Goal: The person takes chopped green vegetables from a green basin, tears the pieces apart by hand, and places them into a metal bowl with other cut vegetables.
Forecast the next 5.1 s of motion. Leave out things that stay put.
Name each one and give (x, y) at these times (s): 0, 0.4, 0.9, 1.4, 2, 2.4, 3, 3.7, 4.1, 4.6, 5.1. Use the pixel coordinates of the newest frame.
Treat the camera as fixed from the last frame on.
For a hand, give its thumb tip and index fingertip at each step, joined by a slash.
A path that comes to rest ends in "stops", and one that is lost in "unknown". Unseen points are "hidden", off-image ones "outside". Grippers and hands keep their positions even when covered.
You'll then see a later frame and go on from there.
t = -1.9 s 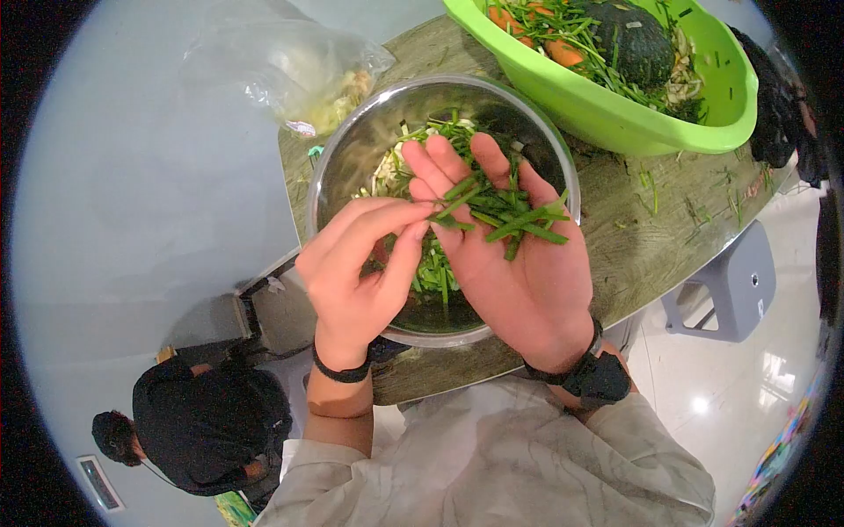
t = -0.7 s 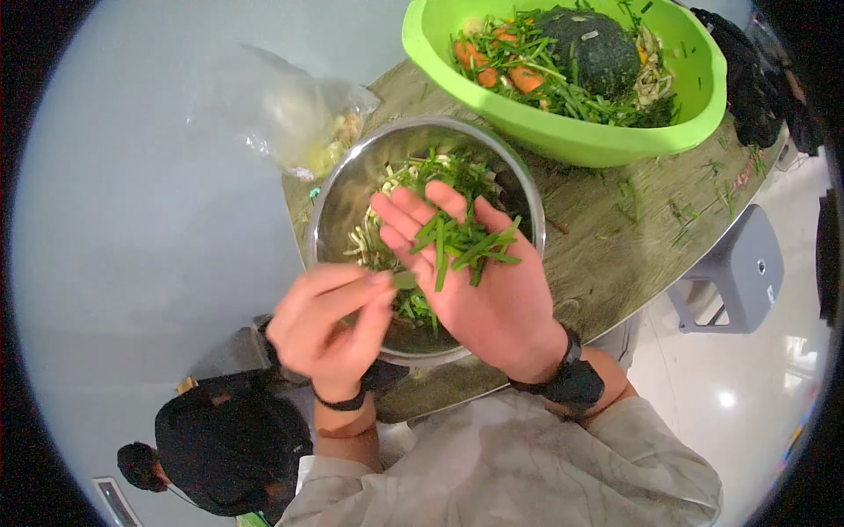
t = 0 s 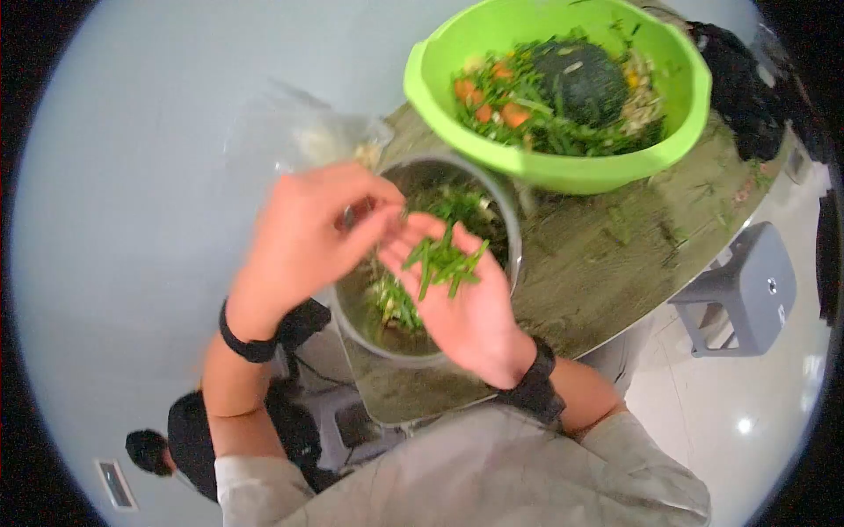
left hand: (387, 213)/(392, 196) (408, 299)/(399, 282) (403, 286)/(392, 264) (366, 292)/(361, 278) (394, 305)/(384, 291) (364, 305)/(354, 298) (365, 307)/(356, 301) (413, 291)/(404, 278) (383, 313)/(375, 303) (423, 294)/(409, 284) (406, 280)/(400, 278)
right hand: (463, 222)/(413, 217) (457, 222)/(404, 215) (451, 227)/(399, 218) stops

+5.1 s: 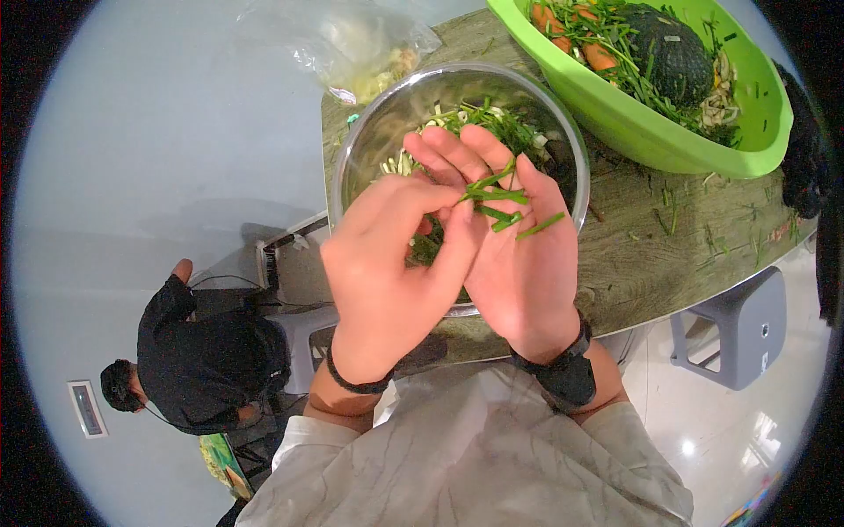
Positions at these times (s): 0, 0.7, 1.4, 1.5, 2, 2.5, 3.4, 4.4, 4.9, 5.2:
handful of chopped green chives: (498, 198) (502, 206) (505, 204) (505, 201) (508, 201) (507, 199) (511, 198) (511, 204) (507, 203) (509, 174)
left hand: (461, 205)/(454, 201) (432, 237)/(411, 232) (488, 238)/(487, 223) (505, 245)/(502, 224) (475, 237)/(468, 219) (412, 223)/(407, 194) (422, 226)/(406, 216) (452, 224)/(451, 210) (486, 252)/(484, 234) (454, 242)/(454, 225)

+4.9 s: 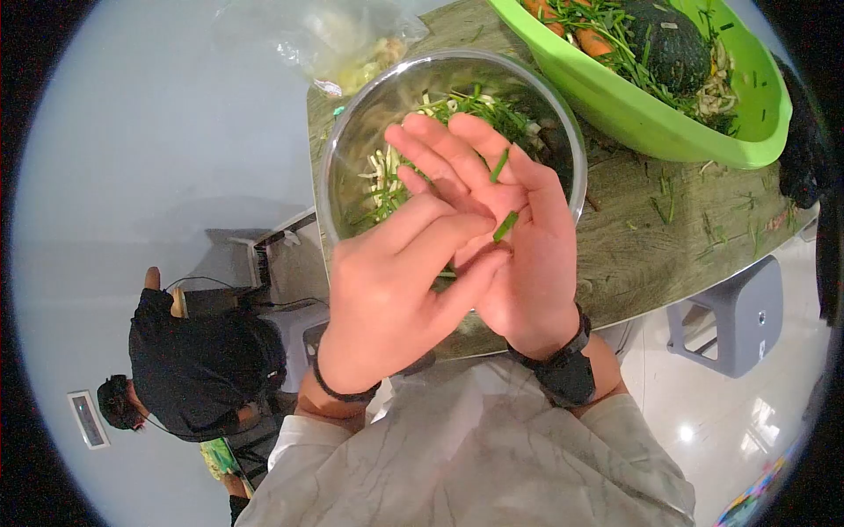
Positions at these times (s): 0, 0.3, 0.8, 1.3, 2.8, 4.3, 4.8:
handful of chopped green chives: (502, 195) (504, 164) (488, 170) (396, 164) hidden hidden hidden
bunch of chopped green chives: hidden hidden hidden hidden (665, 100) outside (367, 122)
left hand: (481, 247)/(479, 229) (447, 237)/(446, 220) (465, 199)/(457, 176) (386, 185)/(384, 187) (635, 95)/(664, 91) outside (354, 127)/(374, 113)
right hand: (521, 146)/(447, 114) (527, 145)/(448, 113) (509, 142)/(426, 121) (528, 164)/(465, 129) (472, 361)/(487, 344) (477, 290)/(462, 259) (513, 146)/(509, 118)

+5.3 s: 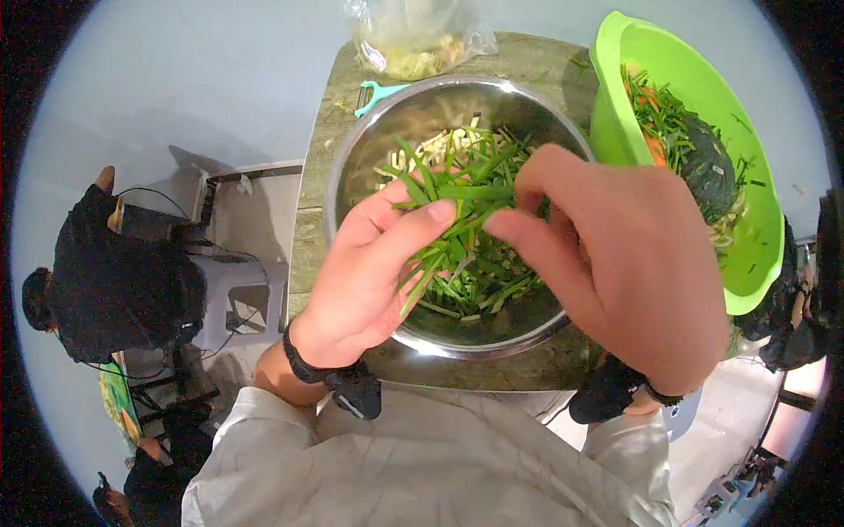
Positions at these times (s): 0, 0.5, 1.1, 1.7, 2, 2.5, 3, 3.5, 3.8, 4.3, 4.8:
bunch of chopped green chives: (451, 211) (441, 215) (429, 216) (429, 215) (430, 208) (426, 216) (448, 230) stops
left hand: (446, 194)/(468, 173) (434, 191)/(459, 179) (414, 196)/(443, 186) (413, 193)/(440, 186) (428, 270)/(427, 196) (407, 200)/(432, 173) (442, 229)/(467, 188) (448, 240)/(471, 204) (447, 245)/(466, 197) (441, 223)/(469, 201) (441, 220)/(469, 193)
right hand: (520, 224)/(549, 207) (600, 187)/(618, 186) (487, 252)/(483, 234) (496, 245)/(488, 233) (697, 152)/(702, 123) (734, 147)/(733, 136) (563, 168)/(540, 135) (597, 155)/(596, 141) (574, 170)/(576, 158) (589, 153)/(589, 153) (573, 171)/(561, 146)

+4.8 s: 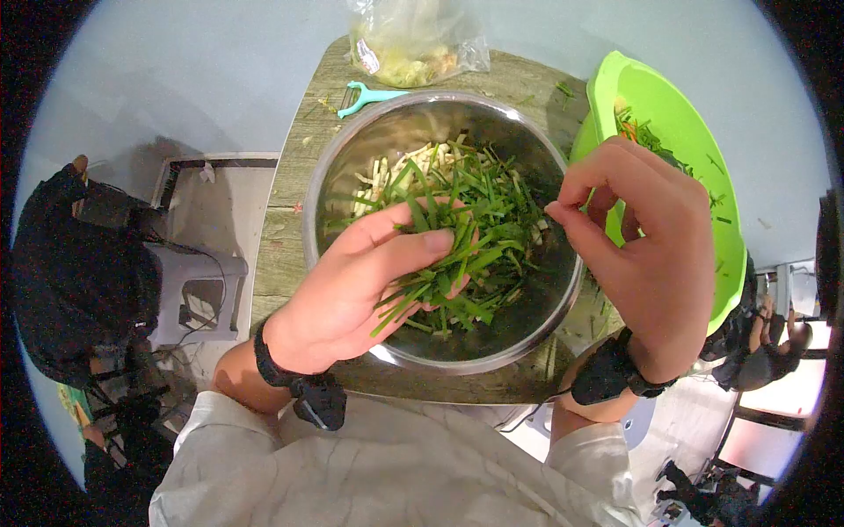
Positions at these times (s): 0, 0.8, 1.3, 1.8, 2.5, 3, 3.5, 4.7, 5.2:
bunch of chopped green chives: (446, 253) (448, 258) (448, 255) (446, 254) (445, 257) (448, 257) (458, 271) stops
left hand: (439, 239)/(467, 215) (444, 244)/(468, 219) (444, 244)/(468, 215) (443, 237)/(463, 209) (450, 245)/(472, 213) (448, 248)/(467, 219) (462, 266)/(481, 235) (459, 265)/(478, 241) (454, 257)/(479, 233)
right hand: (572, 206)/(567, 183) (600, 196)/(598, 178) unknown

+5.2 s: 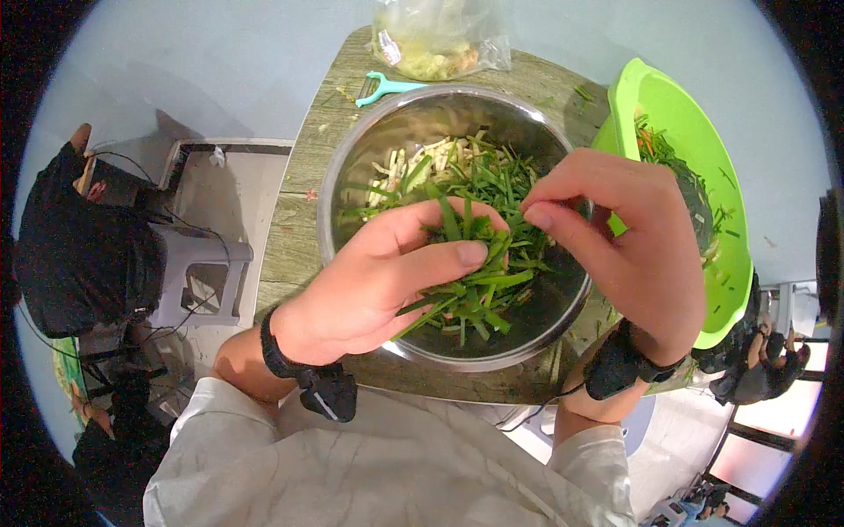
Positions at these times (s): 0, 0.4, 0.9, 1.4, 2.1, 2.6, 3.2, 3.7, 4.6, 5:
bunch of chopped green chives: (472, 263) (473, 265) (472, 262) (466, 256) (461, 247) (462, 246) (456, 238) stops
left hand: (475, 251)/(500, 229) (477, 252)/(501, 230) (475, 248)/(501, 225) (465, 238)/(493, 215) (460, 225)/(482, 204) (459, 224)/(480, 200) (452, 212)/(481, 188) (453, 214)/(478, 188) (453, 218)/(478, 191) (446, 212)/(483, 193)
right hand: (546, 211)/(544, 202) (526, 212)/(535, 209) (582, 176)/(588, 178) (540, 259)/(536, 238) (522, 310)/(527, 293) (561, 293)/(579, 289) (471, 306)/(506, 302) (553, 272)/(569, 265) (578, 236)/(583, 218) (449, 356)/(412, 318)

